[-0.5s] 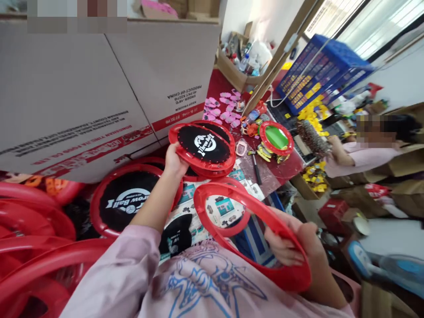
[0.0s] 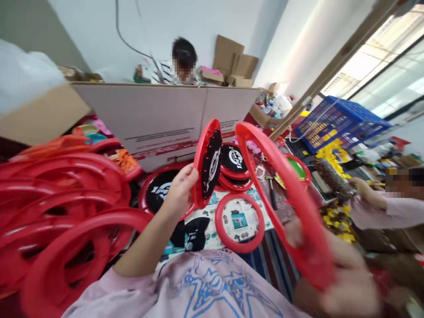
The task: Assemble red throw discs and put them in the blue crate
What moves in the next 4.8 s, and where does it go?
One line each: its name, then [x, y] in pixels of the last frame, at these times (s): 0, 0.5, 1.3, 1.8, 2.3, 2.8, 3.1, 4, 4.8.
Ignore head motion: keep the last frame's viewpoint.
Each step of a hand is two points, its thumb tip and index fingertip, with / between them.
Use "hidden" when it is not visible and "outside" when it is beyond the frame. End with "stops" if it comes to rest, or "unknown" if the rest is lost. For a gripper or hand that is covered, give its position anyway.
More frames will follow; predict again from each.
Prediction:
red plastic ring: [284, 205] [179, 208] [120, 292] outside outside outside outside outside outside
red disc half with black fabric: [208, 164] [154, 220] [134, 280] outside outside outside outside outside outside
left hand: [201, 172]/[205, 164] [154, 249]/[161, 215] outside/[90, 296] outside outside outside outside outside outside
right hand: [282, 280]/[267, 224] [194, 275]/[184, 246] [185, 311]/[157, 299] outside outside outside outside outside outside

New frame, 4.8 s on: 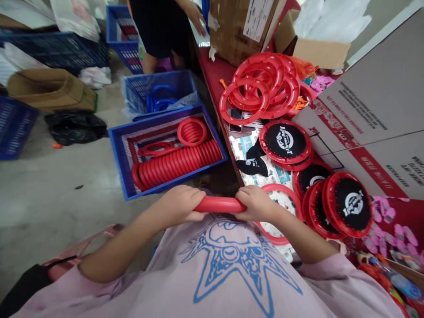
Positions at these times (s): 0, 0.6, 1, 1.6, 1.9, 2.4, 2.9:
red plastic ring: [219, 206] [207, 196] [207, 196] [187, 198] [204, 200] [193, 198] [199, 193]
red disc half with black fabric: [219, 202] [208, 192] [207, 193] [187, 195] [204, 197] [193, 195] [199, 191]
left hand: [212, 212]/[205, 201] [193, 195]/[192, 186] [199, 185]/[196, 190] [209, 190]/[204, 195] [189, 181]/[187, 195] [197, 189]/[193, 192] [163, 181]/[174, 178]
right hand: [233, 210]/[237, 203] [229, 202]/[231, 197] [223, 207]/[227, 199] [214, 209]/[218, 201] [222, 208]/[223, 199] [214, 210]/[216, 196] [227, 205]/[232, 202]

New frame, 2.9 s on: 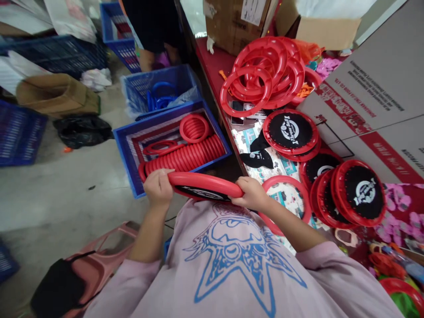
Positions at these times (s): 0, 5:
red plastic ring: [204, 186] [167, 135]
red disc half with black fabric: [204, 185] [167, 134]

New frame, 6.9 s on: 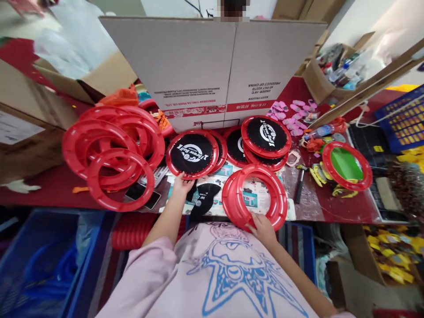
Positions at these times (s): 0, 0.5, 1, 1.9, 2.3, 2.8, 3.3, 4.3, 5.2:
red plastic ring: [260, 198] [232, 169] [202, 174] [207, 161] [199, 154] [197, 153] [191, 158] [192, 164] [184, 198]
red disc half with black fabric: [192, 154] [190, 155] [193, 173] [185, 159] [184, 164] [179, 152] [184, 160] [185, 164] [183, 192]
left hand: [183, 171]/[187, 171] [172, 158]/[176, 158] [176, 174]/[182, 172] [175, 177]/[183, 167] [174, 179]/[182, 167] [186, 191]/[184, 175] [187, 191]/[187, 173] [190, 193]/[192, 177] [158, 201]/[170, 190]
right hand: [248, 223]/[249, 213] [275, 184]/[281, 177] [227, 173]/[229, 176] [207, 189]/[213, 178] [195, 196]/[199, 179] [190, 201]/[196, 182] [189, 201]/[196, 185] [181, 206]/[189, 186] [215, 203]/[220, 193]

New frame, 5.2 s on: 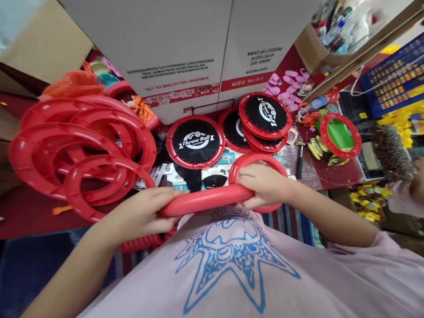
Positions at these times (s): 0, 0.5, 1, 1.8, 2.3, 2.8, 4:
red plastic ring: [205, 202] [184, 188] [180, 206] [190, 194] [195, 189] [188, 189] [200, 188]
red disc half with black fabric: [205, 197] [185, 181] [181, 198] [190, 189] [195, 185] [188, 184] [200, 184]
left hand: [178, 213]/[188, 198] [119, 178]/[139, 176] unknown
right hand: [240, 200]/[242, 189] [231, 197]/[232, 182] [220, 206]/[219, 182] [220, 200]/[222, 194] [207, 194]/[210, 188] [221, 194]/[227, 190] [230, 194]/[235, 191]

